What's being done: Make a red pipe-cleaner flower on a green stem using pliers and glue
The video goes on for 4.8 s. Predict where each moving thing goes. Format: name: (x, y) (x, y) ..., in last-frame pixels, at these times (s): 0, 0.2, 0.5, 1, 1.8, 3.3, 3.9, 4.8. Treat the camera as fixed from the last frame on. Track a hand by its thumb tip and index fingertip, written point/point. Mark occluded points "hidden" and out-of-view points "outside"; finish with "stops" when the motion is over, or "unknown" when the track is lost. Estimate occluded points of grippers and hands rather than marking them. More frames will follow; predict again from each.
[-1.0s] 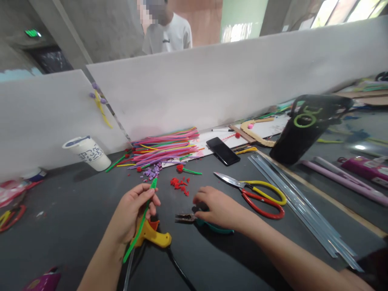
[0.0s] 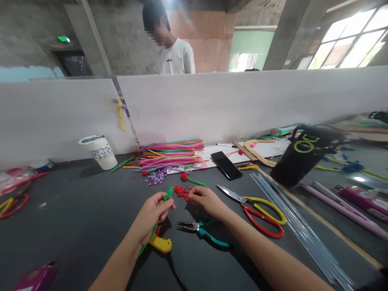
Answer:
green pipe-cleaner stem: (155, 226) (165, 227) (165, 228) (162, 214) (146, 218) (185, 238) (173, 226) (177, 228)
yellow hot glue gun: (155, 238) (155, 238) (155, 238) (155, 238) (146, 236) (207, 217) (180, 207) (186, 212)
tiny red pipe-cleaner scrap: (188, 196) (183, 202) (181, 206) (223, 215) (223, 215) (223, 215) (223, 215) hidden
left hand: (177, 199)/(172, 204) (183, 205)/(177, 206) (183, 204)/(175, 206) (178, 205)/(174, 205) (160, 191)/(162, 190) (203, 234)/(186, 240) (186, 221)/(177, 233) (186, 225)/(180, 231)
right hand: (184, 197)/(184, 195) (181, 198)/(182, 203) (179, 203)/(182, 209) (208, 172)/(205, 171) (152, 252)/(157, 231) (202, 228)/(190, 216) (257, 178)/(251, 175) (202, 193)/(200, 196)

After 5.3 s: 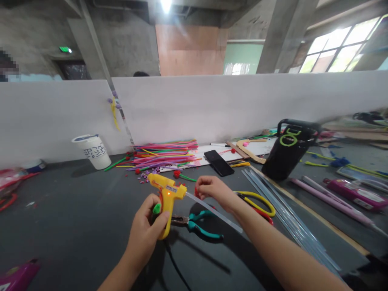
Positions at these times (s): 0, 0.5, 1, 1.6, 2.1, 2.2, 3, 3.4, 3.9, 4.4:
green pipe-cleaner stem: (156, 210) (150, 206) (157, 208) (162, 213) (166, 217) (172, 223) (186, 218) (187, 219) (187, 216) (183, 227)
yellow hot glue gun: (168, 192) (161, 187) (168, 190) (173, 196) (175, 195) (182, 200) (204, 200) (201, 208) (203, 205) (217, 205)
teal-handled pliers: (193, 223) (191, 220) (192, 237) stops
left hand: (167, 209)/(157, 216) (161, 206)/(152, 212) (170, 207)/(159, 214) (180, 214)/(164, 218) (184, 220)/(169, 222) (188, 225)/(175, 223) (189, 218)/(184, 248) (190, 219)/(185, 250) (190, 218)/(189, 232) (176, 233)/(184, 225)
right hand: (189, 186)/(189, 188) (192, 221)/(187, 211) (190, 223)/(187, 213) (195, 200)/(192, 200) (182, 200)/(180, 196) (181, 199)/(173, 198) (194, 214)/(195, 216) (192, 216)/(199, 221) (193, 214)/(194, 217) (202, 219)/(198, 220)

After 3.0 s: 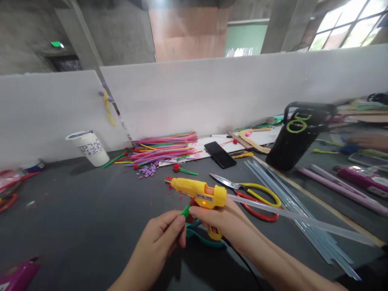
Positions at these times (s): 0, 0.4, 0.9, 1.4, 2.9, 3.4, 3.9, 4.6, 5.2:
green pipe-cleaner stem: (184, 215) (185, 216) (185, 213) (180, 225) (172, 212) (172, 212) (172, 212) (153, 241) (143, 240)
yellow hot glue gun: (202, 196) (199, 203) (202, 199) (217, 198) (227, 215) (227, 216) (227, 216) (201, 215) (188, 215)
left hand: (187, 215)/(181, 246) (187, 216)/(183, 248) (188, 214)/(187, 229) (172, 232)/(180, 224) (173, 211)/(171, 214) (174, 212)/(172, 215) (174, 213)/(172, 215) (168, 204)/(166, 210) (156, 193)/(154, 198)
right hand: (191, 210)/(192, 212) (190, 213)/(198, 218) (190, 211)/(192, 213) (199, 217)/(196, 217) (212, 229)/(204, 222) unknown

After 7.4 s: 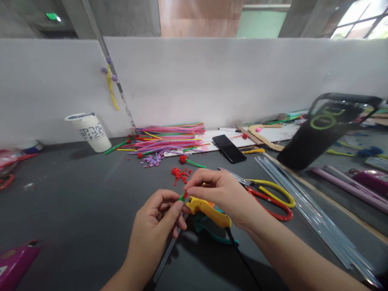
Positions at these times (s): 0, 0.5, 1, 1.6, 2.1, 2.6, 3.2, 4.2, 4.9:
green pipe-cleaner stem: (181, 199) (181, 200) (180, 200) (189, 212) (189, 209) (178, 214) (181, 214) stops
red pipe-cleaner petal: (185, 195) (185, 195) (185, 195) (196, 212) (195, 210) (189, 211) (189, 214) stops
left hand: (182, 201)/(182, 203) (184, 201)/(182, 203) (179, 201)/(180, 203) (181, 217)/(192, 212) (182, 215)/(191, 211) (183, 213)/(186, 213) (184, 215)/(188, 218) stops
right hand: (187, 191)/(187, 194) (188, 191)/(187, 193) (195, 198)/(189, 194) (202, 213)/(199, 215) (199, 207)/(201, 214) (199, 212)/(199, 213) (197, 213)/(196, 220) (196, 212)/(194, 219) (199, 211)/(198, 216)

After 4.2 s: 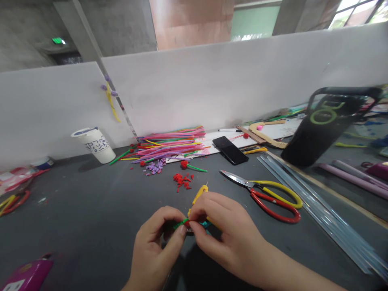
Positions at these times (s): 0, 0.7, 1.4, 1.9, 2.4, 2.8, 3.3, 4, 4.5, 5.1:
green pipe-cleaner stem: (179, 225) (179, 225) (163, 246) (155, 231) (158, 239) (161, 241) (164, 243) (172, 238) (164, 236) (157, 238)
yellow hot glue gun: (200, 203) (200, 203) (200, 203) (200, 203) (200, 203) (200, 203) (200, 203) (200, 203) (204, 209) (222, 181)
red pipe-cleaner petal: (187, 224) (187, 224) (171, 195) (162, 186) (155, 186) (152, 191) (163, 191) (173, 189) (168, 186) (169, 188)
red pipe-cleaner petal: hidden hidden hidden hidden (171, 196) (174, 205) (187, 200) (192, 208) hidden hidden
left hand: (183, 225)/(186, 228) (184, 224)/(186, 227) (176, 204)/(173, 206) (165, 192)/(165, 194) (167, 196)/(165, 197) (174, 205)/(164, 207) (176, 206)/(174, 201) (181, 203)/(187, 214) (174, 199)/(184, 210) (169, 196)/(178, 208)
right hand: (194, 221)/(193, 228) (197, 220)/(195, 226) (208, 190)/(200, 191) (172, 194)/(171, 188) (173, 193)/(171, 193) (179, 206)/(177, 202) (191, 197)/(192, 202) (197, 206)/(196, 212) (201, 213)/(208, 207) (216, 197)/(213, 193)

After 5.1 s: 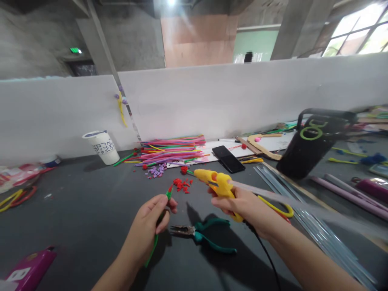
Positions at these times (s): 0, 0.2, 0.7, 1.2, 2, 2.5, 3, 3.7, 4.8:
green pipe-cleaner stem: (158, 231) (170, 245) (179, 244) (164, 237) (164, 237) (164, 236) (164, 237) (175, 244) (175, 249)
yellow hot glue gun: (217, 184) (217, 191) (209, 198) (232, 213) (226, 213) (226, 213) (225, 206) (211, 207) (216, 203)
red pipe-cleaner petal: (170, 188) (184, 200) (189, 206) (174, 193) (176, 194) (176, 193) (175, 195) (184, 206) (193, 213)
left hand: (170, 195)/(178, 207) (183, 207)/(191, 224) (190, 213)/(193, 230) (173, 199)/(178, 210) (175, 201)/(179, 212) (175, 201)/(179, 213) (174, 200)/(179, 212) (185, 211)/(191, 227) (192, 216)/(195, 232)
right hand: (212, 198)/(209, 196) (202, 211)/(202, 206) (189, 215)/(194, 214) (211, 222)/(213, 228) (208, 221)/(207, 228) (207, 222)/(205, 232) (206, 213)/(208, 221) (198, 215)/(197, 218) (201, 211)/(205, 215)

